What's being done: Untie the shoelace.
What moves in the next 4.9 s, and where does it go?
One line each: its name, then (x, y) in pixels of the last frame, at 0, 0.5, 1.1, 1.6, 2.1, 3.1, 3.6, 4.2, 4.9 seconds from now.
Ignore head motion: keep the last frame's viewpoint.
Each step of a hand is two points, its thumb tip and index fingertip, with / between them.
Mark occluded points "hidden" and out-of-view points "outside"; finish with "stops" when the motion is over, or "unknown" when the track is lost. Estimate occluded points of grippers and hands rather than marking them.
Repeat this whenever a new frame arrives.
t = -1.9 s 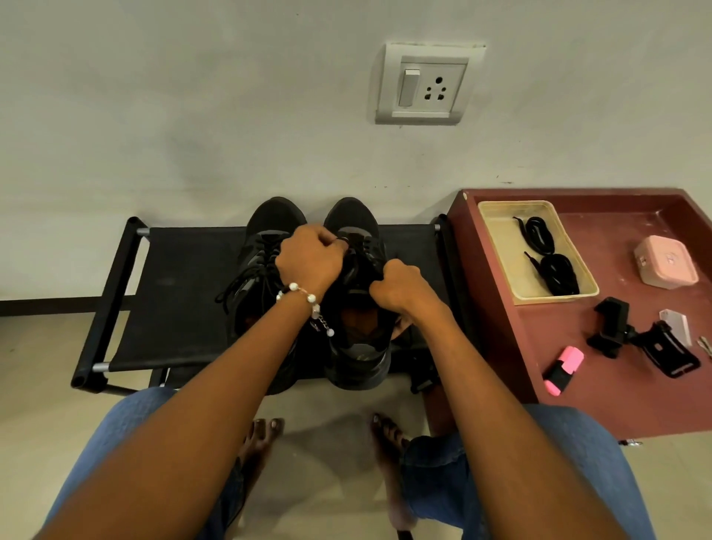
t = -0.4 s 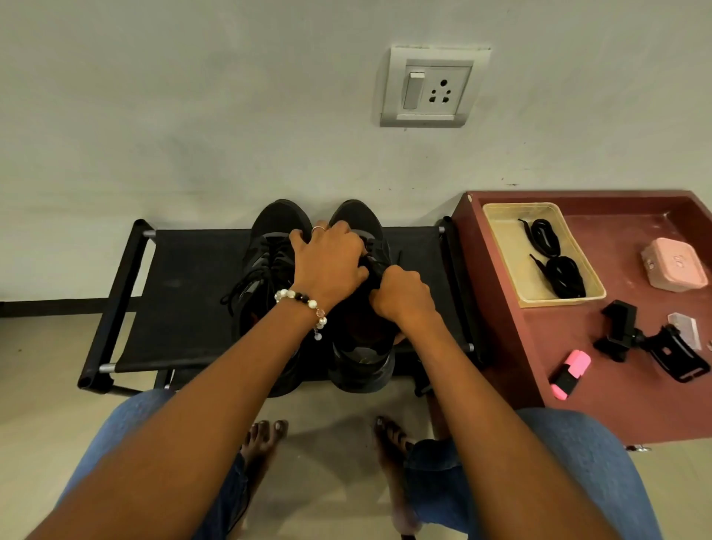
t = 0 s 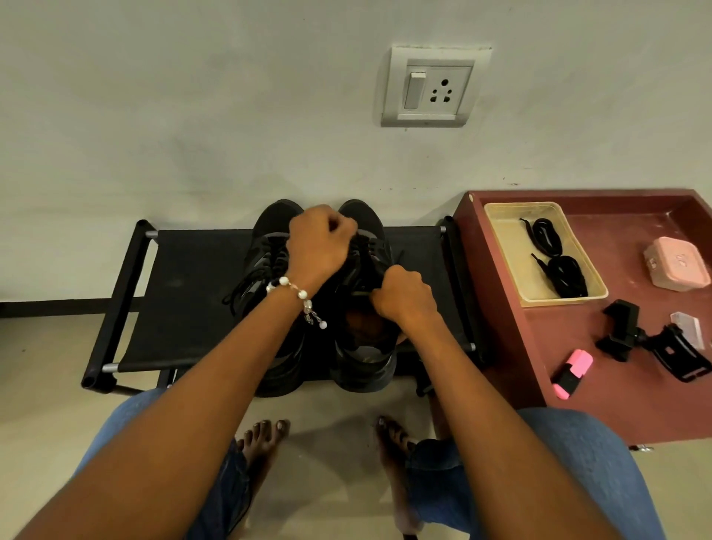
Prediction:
left hand: (348, 221)/(348, 239) (371, 267)/(370, 256) (343, 206)/(343, 227) (368, 254)/(372, 247) (353, 247)/(343, 257) (360, 245)/(349, 256) (344, 256)/(360, 264) (326, 242)/(314, 254) (348, 279)/(332, 281)
right hand: (374, 289)/(385, 291) (374, 289)/(386, 287) (372, 290)/(385, 291) (372, 288)/(386, 287) (371, 288)/(384, 287) (372, 287)/(385, 287) (373, 289)/(384, 289) (370, 277)/(377, 244) (369, 249)/(369, 248)

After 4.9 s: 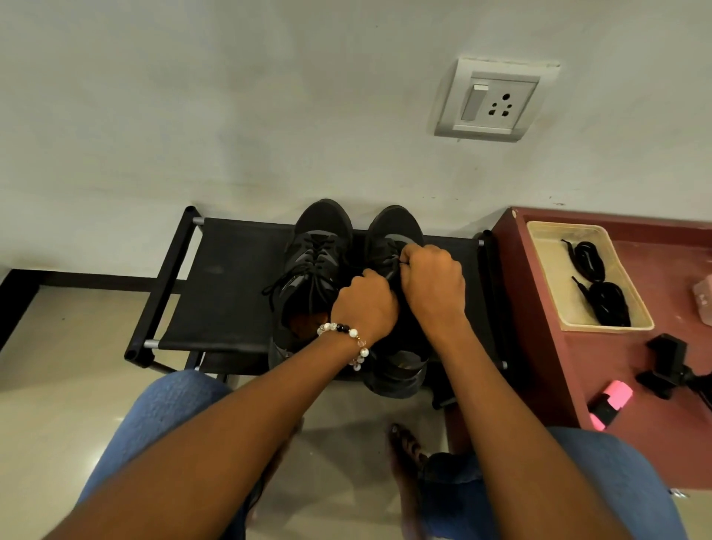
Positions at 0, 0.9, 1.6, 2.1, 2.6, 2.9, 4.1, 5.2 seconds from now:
black shoelace: (395, 258) (398, 257) (394, 258) (407, 252) (408, 249) (413, 259) (394, 257) (412, 261)
left hand: (387, 283)/(370, 283) (387, 286)/(377, 293) (387, 286)/(378, 292) (387, 289)/(379, 296) (387, 288)/(379, 295) (385, 288)/(379, 296) (387, 288)/(379, 292) (406, 249)/(405, 248)
right hand: (411, 256)/(410, 254) (417, 253)/(408, 258) (407, 259)/(401, 262) (419, 225)/(417, 216) (431, 225)/(421, 234) (462, 205)/(455, 206) (410, 259)/(407, 267) (419, 292)/(427, 292)

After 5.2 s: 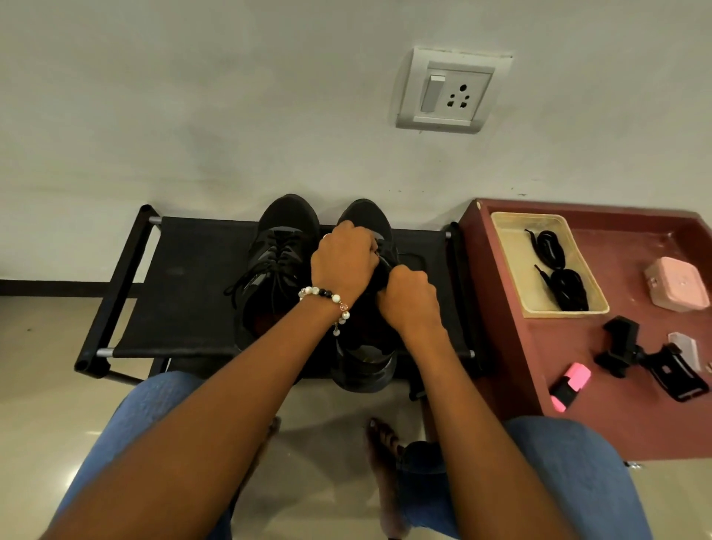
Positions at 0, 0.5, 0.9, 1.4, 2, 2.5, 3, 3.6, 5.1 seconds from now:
black shoelace: (377, 255) (380, 255) (373, 256) (380, 257) (380, 256) (377, 256) (374, 250) (374, 255) (364, 248)
left hand: (370, 243)/(370, 242) (369, 238)/(365, 240) (359, 236)/(359, 219) (366, 239)/(363, 250) (374, 253)/(378, 239) (364, 229)/(356, 240) (369, 240)/(372, 231) (361, 233)/(355, 246) (349, 203)/(355, 206)

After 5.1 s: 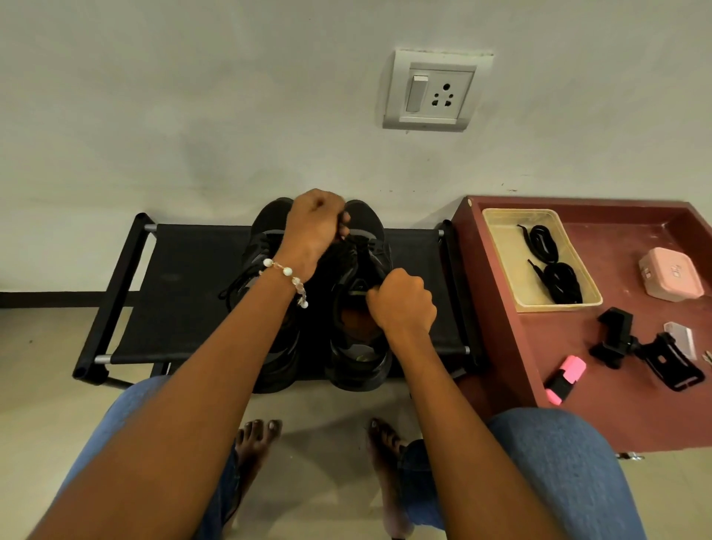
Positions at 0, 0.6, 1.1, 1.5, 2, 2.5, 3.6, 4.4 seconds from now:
black shoelace: (355, 247) (374, 257) (353, 252) (357, 251) (350, 255) (360, 252) (351, 253) (350, 253)
left hand: (339, 203)/(345, 206) (358, 236)/(354, 243) (318, 230)/(318, 236) (355, 290)/(331, 273) (336, 273)/(331, 280) stops
right hand: (379, 283)/(388, 291) (382, 285)/(389, 289) (375, 287)/(386, 292) (376, 258)/(365, 232) (361, 257)/(358, 241) (386, 239)/(383, 244) (361, 257)/(360, 252) (360, 256)/(361, 253)

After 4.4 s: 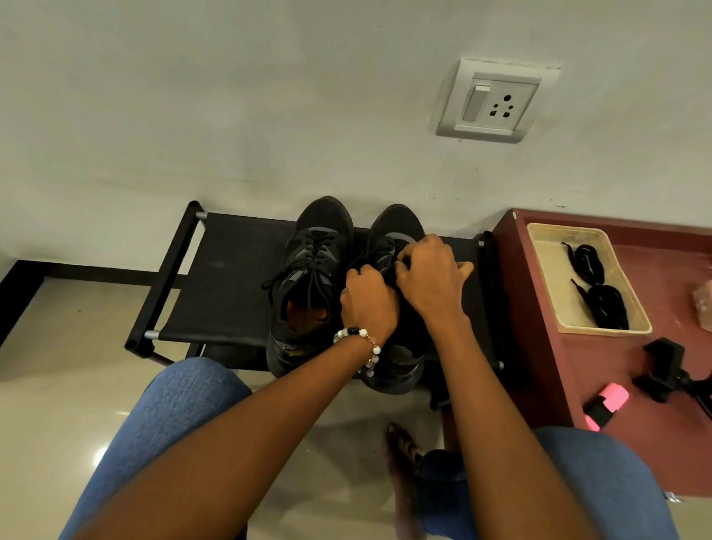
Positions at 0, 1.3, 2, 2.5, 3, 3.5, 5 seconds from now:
black shoelace: (392, 256) (417, 246) (405, 254) (403, 252) (417, 257) (397, 256) (411, 259)
left hand: (376, 278)/(371, 277) (381, 281)/(374, 276) (380, 279)/(372, 277) (398, 229)/(399, 235) (400, 241)/(394, 234) (379, 228)/(371, 241) (405, 233)/(394, 239)
right hand: (402, 260)/(402, 257) (437, 237)/(433, 233) (435, 253)/(423, 261) (409, 289)/(423, 273) (416, 282)/(424, 276) (416, 280)/(427, 280) (418, 278)/(424, 287)

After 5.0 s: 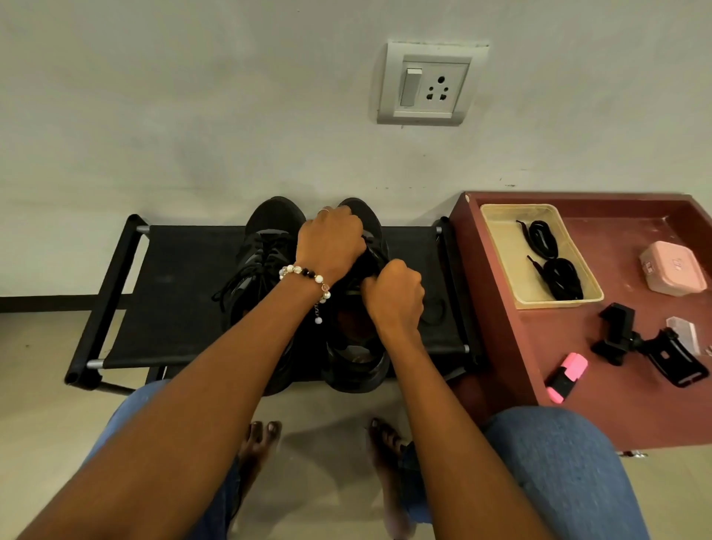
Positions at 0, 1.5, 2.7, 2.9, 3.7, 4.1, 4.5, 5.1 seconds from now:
black shoelace: (366, 253) (363, 249) (358, 240) (338, 214) (364, 246) (347, 248) (344, 244) (349, 248)
left hand: (356, 227)/(346, 234) (360, 237)/(348, 248) (347, 220)/(349, 227) (311, 181)/(316, 176) (351, 229)/(339, 246) (329, 241)/(334, 237) (313, 225)/(301, 238) (342, 273)/(325, 274)
right hand: (374, 271)/(382, 279) (373, 272)/(385, 275) (371, 273)/(385, 275) (371, 274)/(385, 275) (374, 272)/(387, 274) (372, 275)/(386, 273) (364, 276)/(379, 277) (361, 255)/(354, 236)

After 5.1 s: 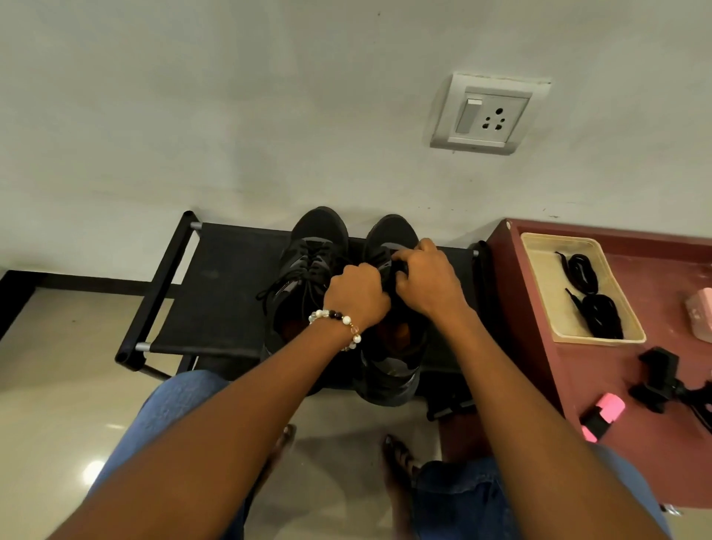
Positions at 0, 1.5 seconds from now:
black shoelace: (390, 263) (406, 257)
right hand: (401, 270)/(396, 251) (421, 231)/(419, 228)

